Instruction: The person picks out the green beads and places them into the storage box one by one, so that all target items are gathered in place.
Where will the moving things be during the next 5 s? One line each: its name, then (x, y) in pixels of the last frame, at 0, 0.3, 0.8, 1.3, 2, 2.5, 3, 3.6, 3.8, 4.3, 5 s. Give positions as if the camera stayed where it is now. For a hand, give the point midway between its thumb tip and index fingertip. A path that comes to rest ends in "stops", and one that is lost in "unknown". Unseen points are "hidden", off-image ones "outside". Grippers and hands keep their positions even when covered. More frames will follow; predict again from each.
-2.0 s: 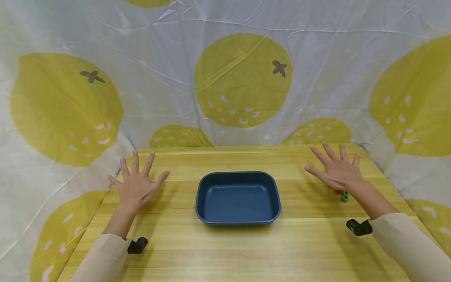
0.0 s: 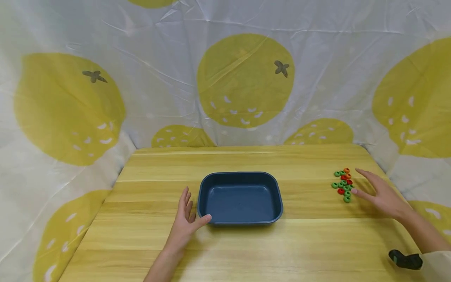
green bead: hidden (357, 192) (357, 192) (358, 192) (353, 183) (336, 177) (313, 173) (290, 170) (283, 170) (266, 170) (248, 169)
left hand: (193, 201) (201, 207) stops
right hand: (352, 179) (351, 186) (352, 194) (353, 193) (347, 184) (331, 179) (309, 174) (285, 173) (278, 173) (261, 173) (243, 173)

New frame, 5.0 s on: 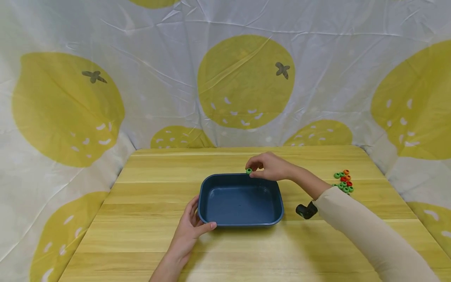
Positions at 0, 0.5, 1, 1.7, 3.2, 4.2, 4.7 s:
green bead: (249, 171) (238, 172) (225, 173) (256, 189) stops
right hand: (243, 174) (231, 175) (220, 177) (209, 178) (257, 175) (291, 178) (310, 180)

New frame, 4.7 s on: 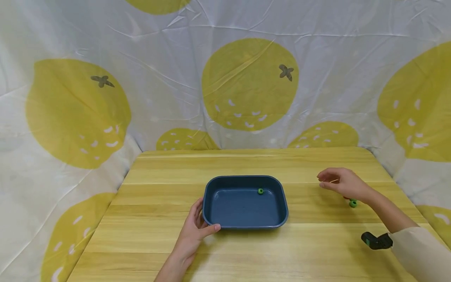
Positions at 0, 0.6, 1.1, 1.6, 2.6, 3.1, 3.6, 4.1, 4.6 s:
green bead: (353, 204) (353, 204) (353, 204) (353, 204) (355, 202) (350, 194) (336, 184) (319, 176) (303, 172)
right hand: (315, 182) (338, 186) (352, 192) (353, 203) (348, 205) (344, 196) (330, 186) (314, 179) (298, 176)

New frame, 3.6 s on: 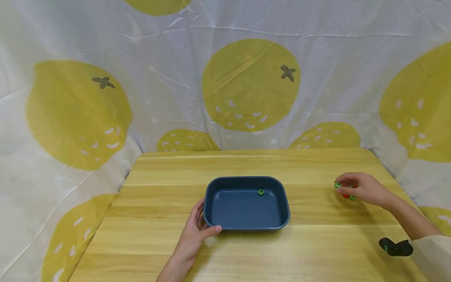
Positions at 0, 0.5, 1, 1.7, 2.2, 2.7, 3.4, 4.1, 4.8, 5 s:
green bead: (338, 185) (321, 178) (304, 173) (282, 169) (263, 170) (247, 172) (226, 180) (224, 193) stops
right hand: (332, 187) (316, 180) (300, 177) (277, 171) (258, 174) (241, 175) (221, 183) (222, 182) (243, 179) (248, 177)

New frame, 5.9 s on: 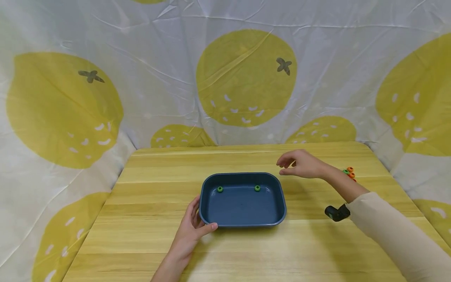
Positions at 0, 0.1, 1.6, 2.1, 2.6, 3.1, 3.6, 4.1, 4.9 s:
green bead: (355, 187) (355, 187) (355, 187) (355, 187) (355, 187) (356, 186) (359, 182) (346, 176) (316, 168)
right hand: (274, 171) (277, 170) (327, 176) (342, 178) (354, 185) (349, 188) (352, 184) (340, 177) (309, 171)

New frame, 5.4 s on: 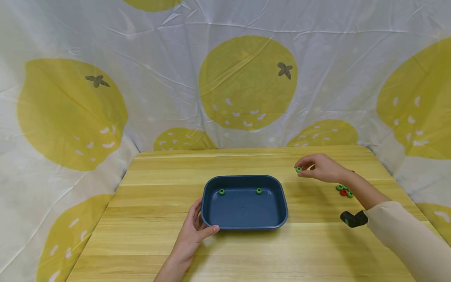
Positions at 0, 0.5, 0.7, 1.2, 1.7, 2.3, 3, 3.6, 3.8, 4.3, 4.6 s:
green bead: (299, 169) (284, 170) (276, 170) (259, 171) (238, 175) (228, 183) (227, 190) stops
right hand: (292, 172) (278, 172) (271, 173) (252, 174) (232, 178) (222, 182) (240, 179) (256, 177) (262, 176) (281, 175) (290, 176)

